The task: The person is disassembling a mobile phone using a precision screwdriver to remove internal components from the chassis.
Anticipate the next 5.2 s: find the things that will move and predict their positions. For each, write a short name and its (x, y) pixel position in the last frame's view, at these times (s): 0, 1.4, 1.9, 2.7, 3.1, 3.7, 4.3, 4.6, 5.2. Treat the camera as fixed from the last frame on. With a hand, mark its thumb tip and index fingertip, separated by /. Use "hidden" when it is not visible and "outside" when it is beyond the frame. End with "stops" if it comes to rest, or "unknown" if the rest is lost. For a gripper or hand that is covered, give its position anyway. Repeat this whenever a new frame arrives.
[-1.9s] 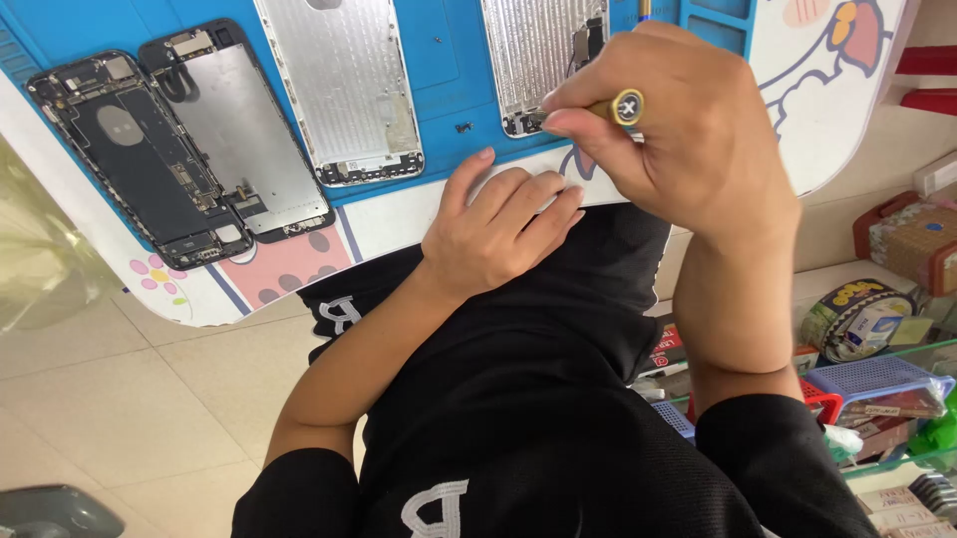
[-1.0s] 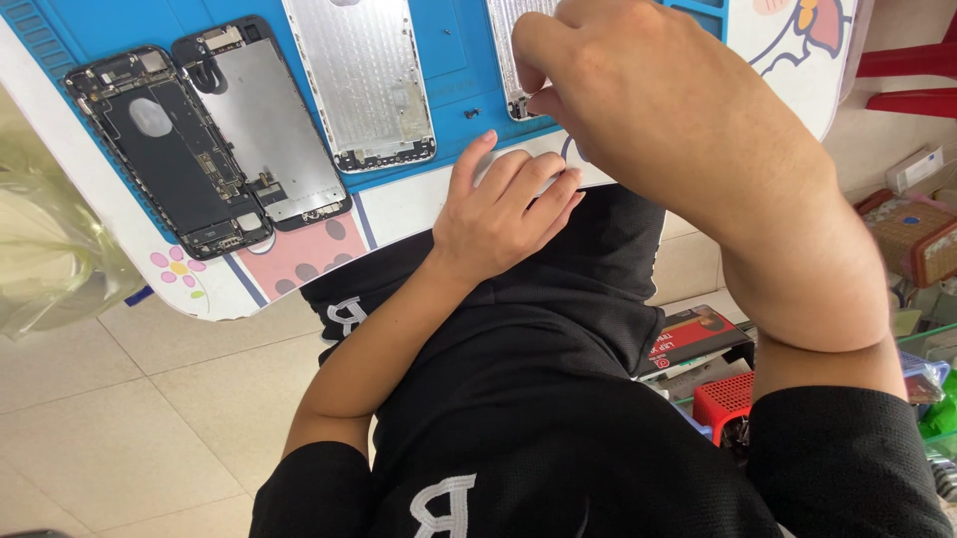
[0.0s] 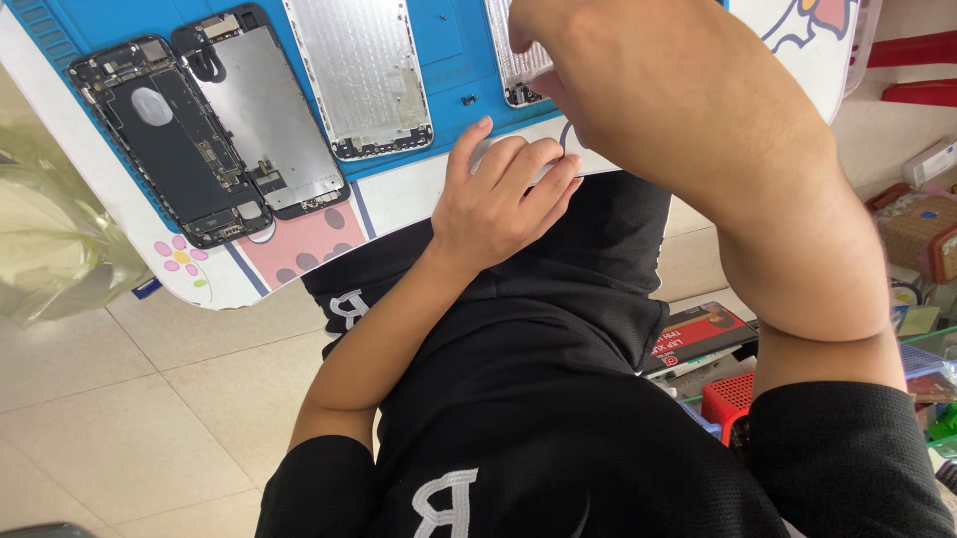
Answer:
gold precision screwdriver: hidden (699, 51) (741, 85) (745, 75) (767, 65) (756, 63) (606, 74) (608, 74) (590, 76)
left hand: (570, 170)/(565, 161) (566, 175)/(567, 160) (604, 160)/(602, 100) (646, 130)/(642, 66) (639, 136)/(645, 61) (569, 179)/(585, 142) (581, 171)/(576, 153) (580, 170)/(576, 153) (576, 177)/(584, 145)
right hand: (558, 75)/(559, 44) (679, 47)/(684, 35) (716, 73)/(725, 66) (723, 60)/(726, 59) (758, 55)/(755, 47) (760, 64)/(739, 45) (564, 72)/(574, 64) (564, 71)/(575, 67) (560, 90)/(572, 54)

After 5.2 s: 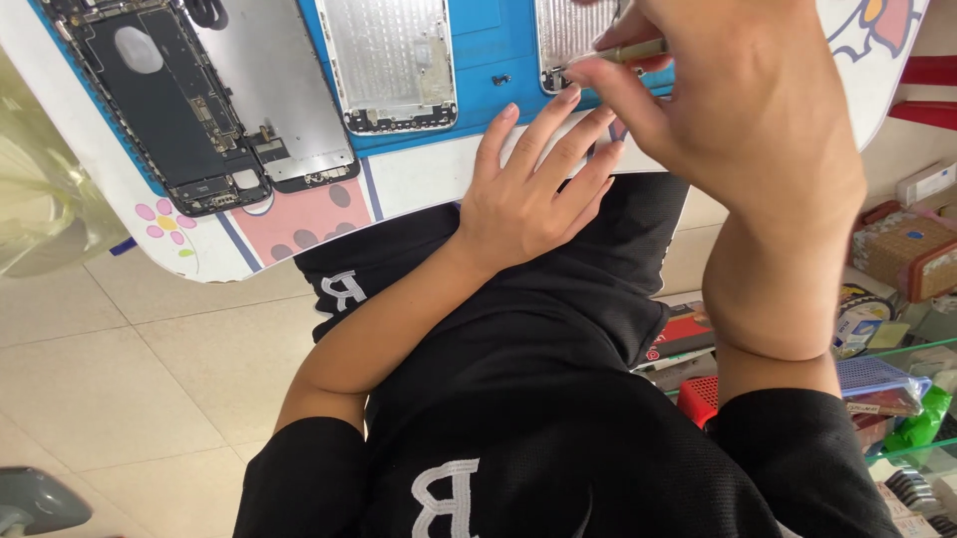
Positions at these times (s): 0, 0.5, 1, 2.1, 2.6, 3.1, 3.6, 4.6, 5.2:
gold precision screwdriver: (640, 64) hidden hidden (641, 60) (783, 55) (784, 71) (792, 69) (820, 20) (814, 38)
left hand: (597, 172)/(611, 138) (595, 177)/(606, 145) (595, 179)/(607, 145) (594, 179)/(608, 145) (611, 173)/(623, 123) (675, 143)/(695, 37) (679, 153)/(698, 52) (633, 156)/(650, 107) (639, 154)/(642, 123)
right hand: (603, 76)/(624, 37) (577, 77)/(595, 81) (606, 72)/(612, 56) (625, 70)/(637, 58) (777, 52)/(771, 49) (777, 54)/(783, 56) (780, 50)/(789, 54) (827, 14)/(831, 13) (826, 55)/(775, 26)

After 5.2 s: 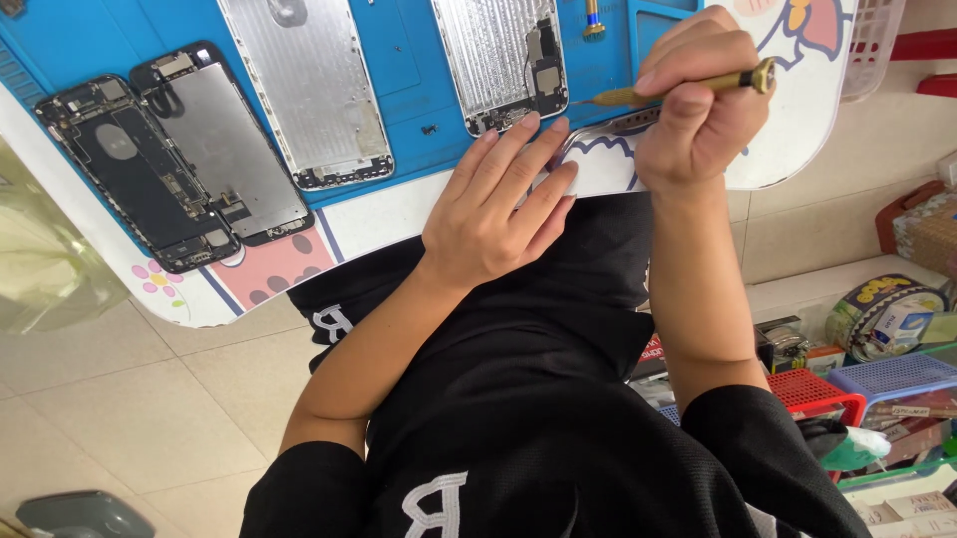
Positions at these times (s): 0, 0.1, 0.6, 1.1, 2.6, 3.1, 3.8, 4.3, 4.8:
gold precision screwdriver: (683, 87) (666, 96) (641, 95) (641, 96) hidden (568, 115) (579, 113) (589, 109) (600, 104)
right hand: (686, 106)/(656, 74) (658, 113)/(635, 87) (621, 102)/(611, 85) (620, 105)/(611, 86) (600, 124)/(592, 99) (577, 127)/(568, 96) (551, 132)/(567, 93) (579, 105)/(602, 79) (602, 113)/(590, 84)

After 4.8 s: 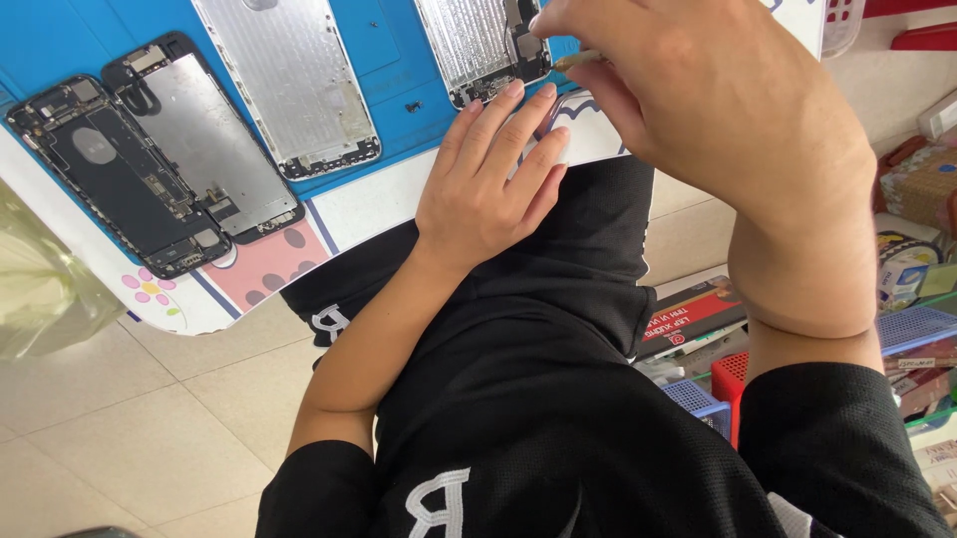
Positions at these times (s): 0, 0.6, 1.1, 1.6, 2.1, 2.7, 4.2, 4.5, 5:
gold precision screwdriver: (586, 58) (679, 15) (679, 38) (677, 31) (663, 28) (675, 28) (674, 23) (672, 22) (633, 55)
left hand: (558, 161)/(557, 127) (559, 161)/(557, 130) (554, 159)/(557, 129) (557, 157)/(560, 127) (557, 158)/(561, 125) (557, 158)/(562, 125) (558, 109)/(531, 40) (556, 110)/(529, 45) (569, 185)/(554, 161)
right hand: (589, 68)/(575, 36) (686, 32)/(688, 15) (665, 38)/(683, 24) (673, 16)/(660, 21) (651, 18)/(650, 17) (671, 24)/(663, 17) (673, 23)/(660, 17) (671, 21)/(657, 18) (612, 49)/(614, 37)

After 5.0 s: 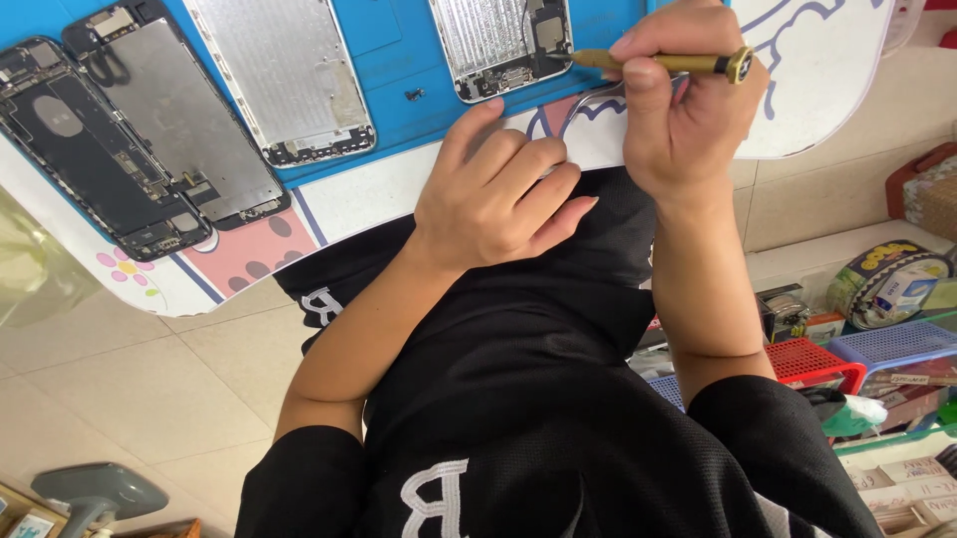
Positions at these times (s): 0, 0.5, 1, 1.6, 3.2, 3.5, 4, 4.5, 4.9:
gold precision screwdriver: (662, 63) (635, 66) (638, 69) (617, 59) hidden hidden (560, 58) (646, 34) (678, 58)
right hand: (640, 56)/(643, 39) (592, 61)/(612, 47) (590, 65)/(610, 51) (581, 66)/(587, 63) (562, 46)/(586, 19) (551, 46)/outside (564, 60)/(546, 4) (633, 37)/(643, 20) (649, 49)/(663, 41)

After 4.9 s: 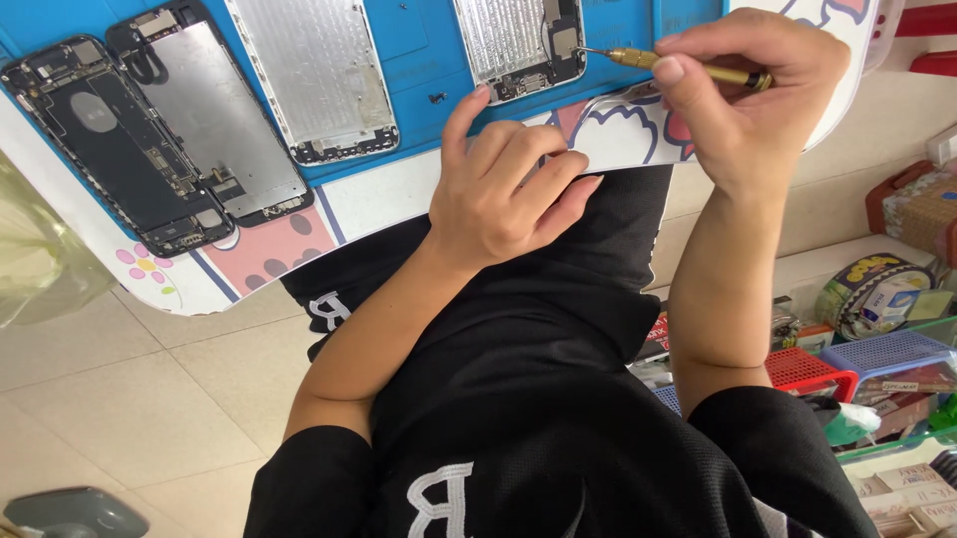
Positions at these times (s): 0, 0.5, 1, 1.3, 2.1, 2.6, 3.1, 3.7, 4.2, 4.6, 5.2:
gold precision screwdriver: (688, 67) (661, 91) (669, 71) (667, 93) (668, 89) (668, 84) (669, 80) (672, 80) (693, 70) outside outside
left hand: (589, 181)/(575, 163) (584, 173)/(574, 157) (582, 172)/(572, 156) (582, 172)/(575, 158) (582, 170)/(573, 157) (578, 163)/(578, 142) (584, 155)/(585, 98) (590, 137)/(556, 55) (587, 141)/(563, 56) (586, 157)/(586, 116) (588, 151)/(587, 109)
right hand: (661, 59)/(674, 51) (627, 70)/(652, 66) (665, 62)/(668, 55) (645, 68)/(667, 77) (652, 60)/(669, 71) (653, 51)/(668, 68) (650, 53)/(666, 65) (657, 50)/(674, 63) (690, 45)/(698, 53) outside outside

